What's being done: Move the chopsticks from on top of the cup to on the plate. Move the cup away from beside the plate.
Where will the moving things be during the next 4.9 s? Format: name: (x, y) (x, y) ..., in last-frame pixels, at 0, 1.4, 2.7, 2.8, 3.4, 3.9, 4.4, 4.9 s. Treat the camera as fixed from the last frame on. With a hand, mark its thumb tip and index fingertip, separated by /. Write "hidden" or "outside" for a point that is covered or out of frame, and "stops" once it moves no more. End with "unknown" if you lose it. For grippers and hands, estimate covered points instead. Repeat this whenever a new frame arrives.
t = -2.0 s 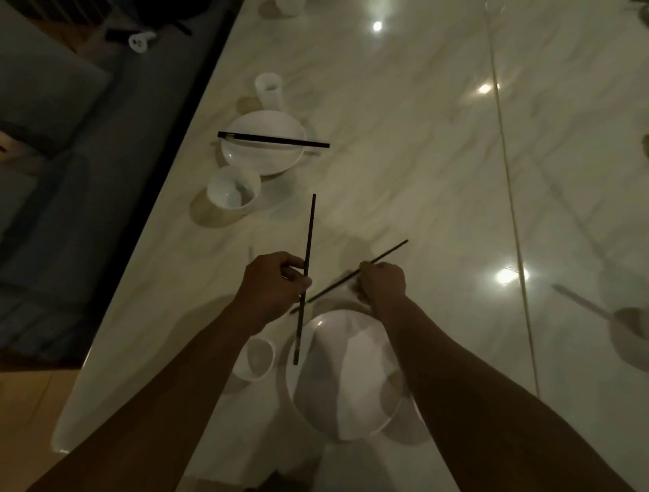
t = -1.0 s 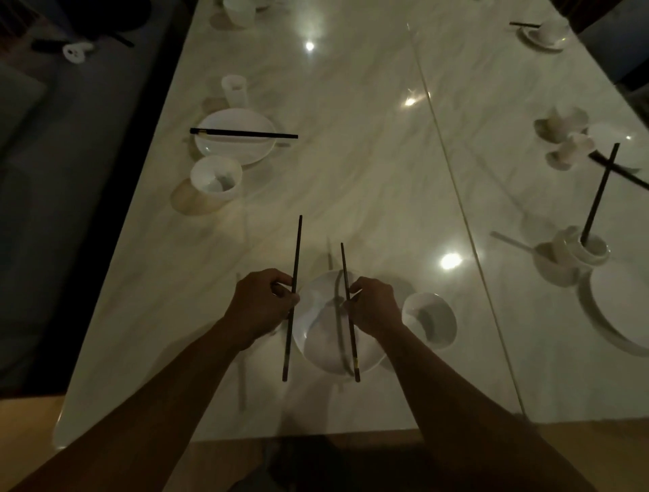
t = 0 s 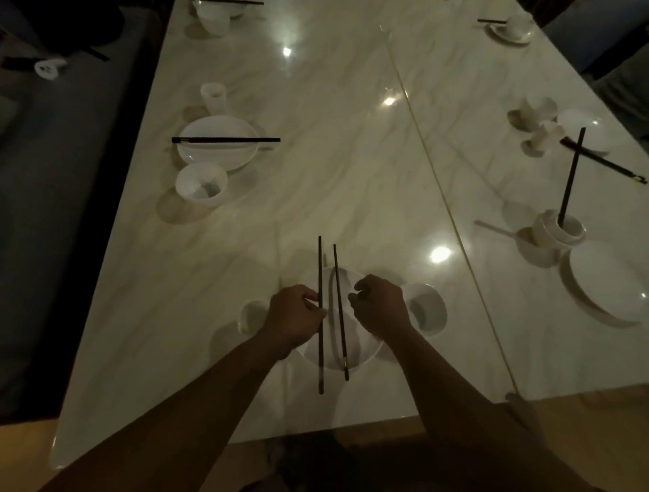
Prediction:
black chopstick with gold band: (320, 314) (332, 312) (326, 290) stops
black chopstick with gold band: (573, 183) (573, 183) (573, 183) (573, 183) (573, 183) (573, 183) (570, 180) (626, 161)
left hand: (325, 313)/(320, 299) (351, 307)/(333, 293) (359, 283)/(343, 269) (370, 274)/(358, 258) (474, 231)/(471, 221) (542, 211)/(539, 205) (578, 184)/(565, 179) (588, 189)/(563, 181)
right hand: (350, 294)/(356, 286) (435, 298)/(436, 286) (445, 297)/(443, 287) (455, 294)/(449, 286) (574, 274)/(567, 269) (589, 197)/(579, 193) (571, 195)/(563, 192) (620, 175)/(610, 171)

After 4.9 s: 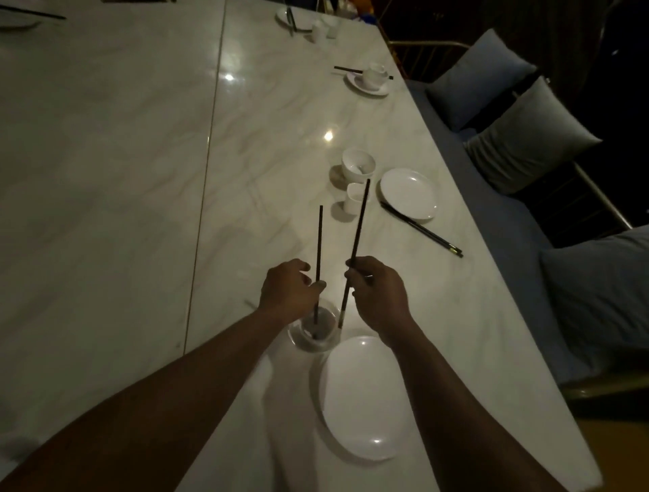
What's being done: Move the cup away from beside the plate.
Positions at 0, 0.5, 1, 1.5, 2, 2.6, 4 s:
black chopstick with gold band: (318, 271) (332, 229) (340, 279) (338, 284) stops
black chopstick with gold band: (355, 254) (385, 269) (360, 282) stops
small white cup: (316, 323) (316, 323) (316, 323) (316, 323) (318, 322) (284, 383) (306, 412)
small white bowl: (314, 328) (314, 328) (314, 328) (314, 328) (314, 328) (312, 322) (448, 377)
left hand: (326, 282)/(310, 268) (337, 239)/(331, 239) (342, 279)/(337, 275) (336, 269)/(326, 269) (337, 337)/(320, 300) (304, 415)/(290, 356) (345, 443)/(320, 375)
right hand: (352, 270)/(348, 262) (391, 280)/(385, 269) (367, 282)/(361, 278) (369, 276)/(365, 269) (366, 301)/(361, 292) (309, 363)/(306, 292) (455, 425)/(445, 347)

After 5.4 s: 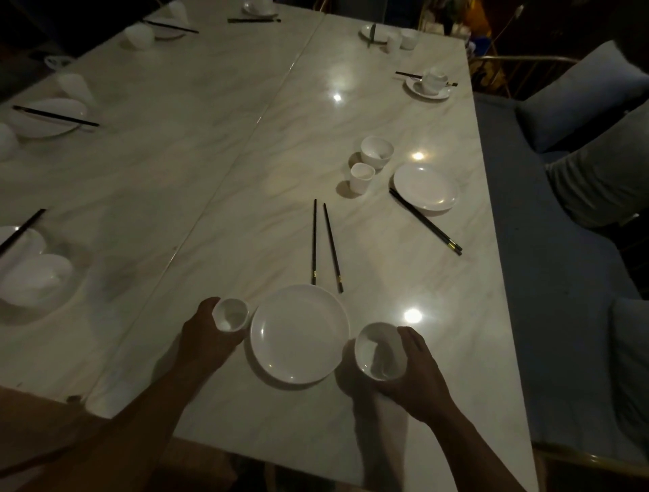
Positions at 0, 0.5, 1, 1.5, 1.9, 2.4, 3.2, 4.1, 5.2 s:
black chopstick with gold band: (314, 241) (314, 241) (314, 241) (314, 241) (313, 241) (303, 258) (297, 322) stops
black chopstick with gold band: (333, 248) (333, 248) (333, 248) (345, 250) (373, 258) (342, 288) (320, 335) (306, 326) (303, 327)
left hand: (251, 334)/(221, 303) (248, 336)/(214, 299) (243, 276)/(237, 263) (299, 239)/(292, 239) (315, 241)/(311, 241) (308, 260)/(301, 260) (302, 317)/(295, 321) (255, 293)/(254, 281) (248, 298)/(249, 282)
right hand: (364, 381)/(382, 335) (360, 381)/(382, 328) (344, 268)/(343, 265) (346, 255)/(347, 252) (371, 269)/(374, 263) (337, 298)/(341, 294) (314, 345)/(320, 344) (296, 332)/(306, 333) (289, 339)/(299, 334)

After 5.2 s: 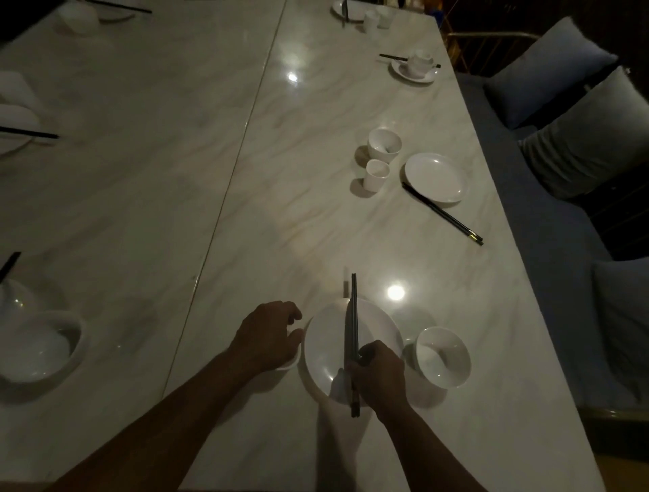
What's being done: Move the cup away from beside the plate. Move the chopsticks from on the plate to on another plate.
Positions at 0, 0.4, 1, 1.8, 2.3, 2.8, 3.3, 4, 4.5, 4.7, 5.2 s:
left hand: (306, 329)/(300, 310) (308, 323)/(304, 305) (358, 311)/(356, 297) (520, 347)/(505, 330) (515, 322)/(496, 308) (476, 307)/(459, 295) (473, 293)/(457, 280) (446, 211)/(429, 214) (468, 219)/(459, 215) (469, 220)/(458, 220) (446, 217)/(440, 221)
right hand: (348, 361)/(358, 354) (349, 363)/(359, 357) (421, 343)/(424, 335) (598, 394)/(586, 374) (541, 320)/(534, 311) (445, 265)/(436, 264) (440, 250)/(433, 252) (405, 176)/(402, 179) (435, 173)/(436, 176) (447, 178)/(446, 183) (465, 201)/(461, 206)

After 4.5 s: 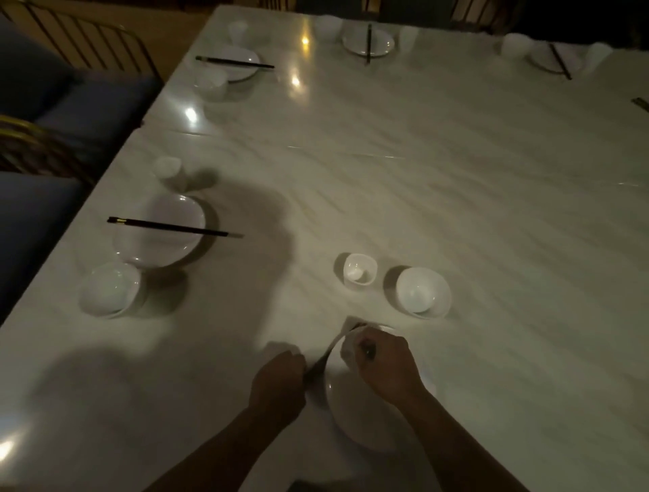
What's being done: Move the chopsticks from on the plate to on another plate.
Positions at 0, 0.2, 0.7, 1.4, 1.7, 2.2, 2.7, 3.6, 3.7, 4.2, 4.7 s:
black chopstick with gold band: (310, 372) (310, 376) (302, 371) (257, 345) (296, 360) (372, 387) (380, 379) stops
black chopstick with gold band: (315, 375) (315, 375) (315, 375) (297, 370) (341, 374) (409, 399) (396, 380) (388, 380) stops
left hand: (295, 417)/(297, 393) (294, 421)/(296, 398) (298, 372)/(297, 366) (256, 344)/(255, 340) (296, 361)/(296, 353) (381, 386)/(373, 381) (388, 382)/(383, 385) (344, 331)/(344, 320) (343, 334)/(343, 323) (343, 331)/(342, 320) (346, 327)/(344, 314)
right hand: (355, 345)/(350, 347) (350, 370)/(345, 370) (312, 399)/(313, 401) (272, 366)/(293, 359) (319, 386)/(334, 370) (406, 405)/(404, 398) (392, 388)/(402, 387) (372, 391)/(387, 385) (372, 390)/(387, 386) (368, 391)/(381, 390) (370, 389)/(380, 390)

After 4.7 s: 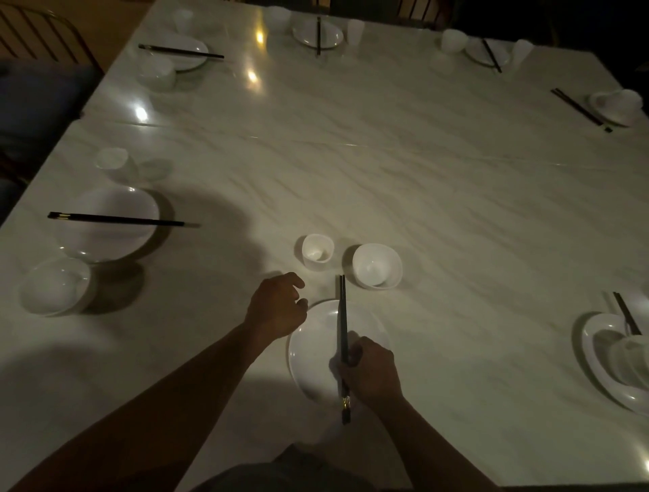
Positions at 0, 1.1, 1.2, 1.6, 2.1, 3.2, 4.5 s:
small white cup: (317, 251) (319, 240) (318, 241) (296, 265) (255, 353) (266, 357) (280, 359)
small white bowl: (376, 266) (377, 265) (376, 264) (374, 264) (385, 268) (423, 349) (426, 351)
left hand: (306, 302)/(304, 289) (327, 270)/(333, 231) (327, 266)/(333, 235) (302, 282)/(305, 250) (265, 363)/(258, 351) (275, 380)/(261, 329) (299, 374)/(272, 321)
right hand: (332, 358)/(342, 357) (379, 285)/(389, 249) (374, 286)/(385, 240) (365, 292)/(368, 241) (378, 297)/(390, 246) (417, 389)/(417, 317) (416, 369)/(424, 313)

